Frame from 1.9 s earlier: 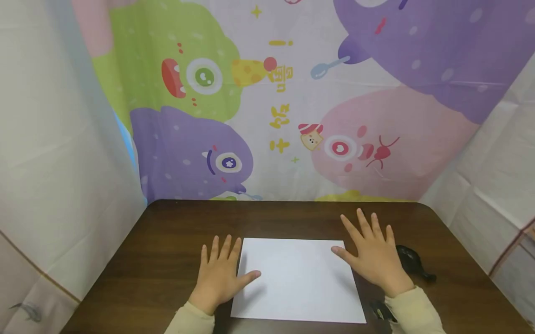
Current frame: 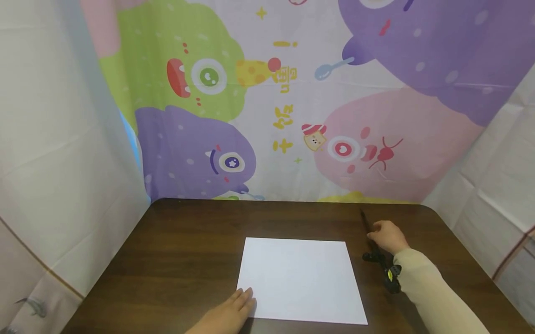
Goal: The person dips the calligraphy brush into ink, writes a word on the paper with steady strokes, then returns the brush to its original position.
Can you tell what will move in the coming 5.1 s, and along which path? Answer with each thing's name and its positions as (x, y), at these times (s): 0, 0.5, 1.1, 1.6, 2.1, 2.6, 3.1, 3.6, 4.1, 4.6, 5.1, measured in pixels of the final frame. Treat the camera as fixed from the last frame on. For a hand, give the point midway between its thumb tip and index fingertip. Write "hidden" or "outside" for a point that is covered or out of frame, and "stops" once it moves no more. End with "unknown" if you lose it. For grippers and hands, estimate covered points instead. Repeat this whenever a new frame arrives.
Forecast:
dark calligraphy brush: (373, 243) (373, 243) (373, 243) (374, 238) (380, 227) (391, 207) (420, 199) (440, 205) (445, 219) (446, 221) (445, 215)
right hand: (364, 227) (365, 231) (366, 234) (366, 231) (370, 219) (381, 204) (406, 196) (425, 205) (426, 220) (429, 221) (434, 212)

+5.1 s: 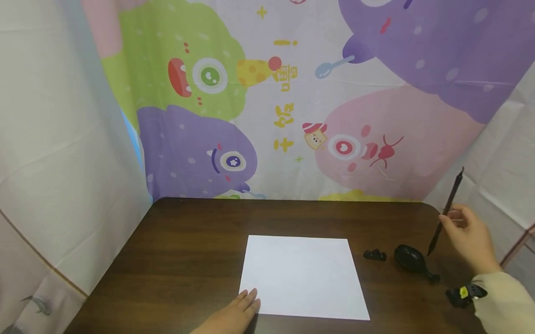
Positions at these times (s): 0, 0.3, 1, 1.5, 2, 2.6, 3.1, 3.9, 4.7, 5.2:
dark calligraphy brush: (446, 212) (445, 208) (396, 193) (343, 189) (298, 203) (276, 214) (269, 219) (263, 224) (260, 231) (258, 233)
right hand: (435, 210) (431, 208) (380, 197) (331, 195) (292, 206) (270, 215) (264, 220) (258, 224) (256, 229) (254, 232)

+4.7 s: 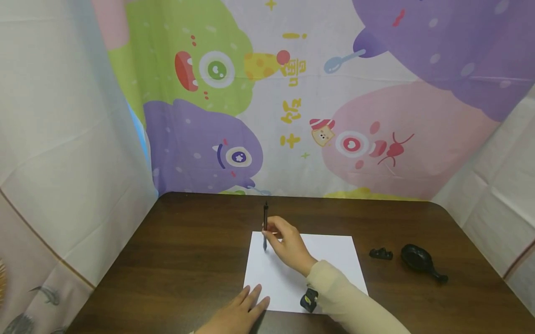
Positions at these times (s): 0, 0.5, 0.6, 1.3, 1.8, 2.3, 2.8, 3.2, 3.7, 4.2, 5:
dark calligraphy brush: (265, 227) (264, 229) (264, 231) (263, 234) (266, 228) (274, 211) (275, 210) (275, 214) (274, 216) (275, 220) (278, 225)
right hand: (261, 226) (260, 228) (260, 229) (258, 233) (262, 227) (268, 214) (271, 211) (270, 215) (269, 217) (270, 221) (273, 225)

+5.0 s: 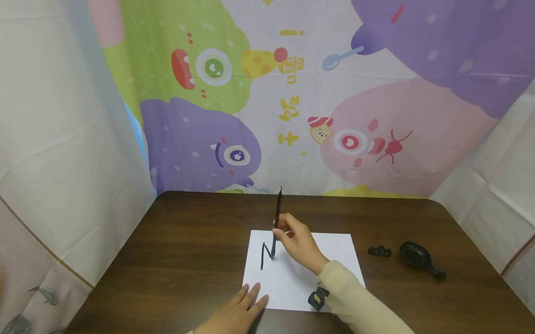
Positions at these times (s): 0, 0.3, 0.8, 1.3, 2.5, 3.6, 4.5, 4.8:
dark calligraphy brush: (277, 224) (277, 227) (279, 229) (281, 225) (280, 222) (282, 215) (283, 212) (288, 208)
right hand: (271, 224) (272, 226) (273, 228) (275, 225) (274, 221) (276, 214) (278, 210) (281, 209)

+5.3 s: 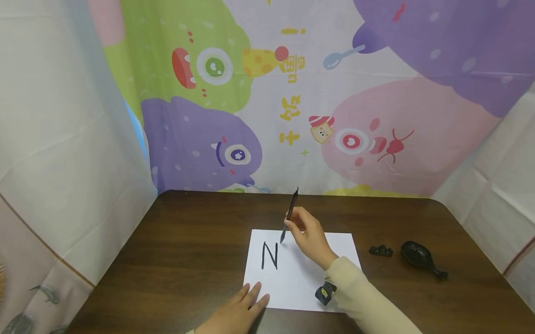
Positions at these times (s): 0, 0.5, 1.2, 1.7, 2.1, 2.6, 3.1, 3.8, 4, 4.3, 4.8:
dark calligraphy brush: (289, 216) (288, 218) (287, 220) (287, 222) (288, 224) (289, 226) (290, 229) (294, 228) (294, 227) stops
right hand: (283, 217) (281, 218) (280, 220) (281, 222) (282, 224) (283, 226) (284, 229) (287, 229) (287, 227) (288, 225) (289, 223)

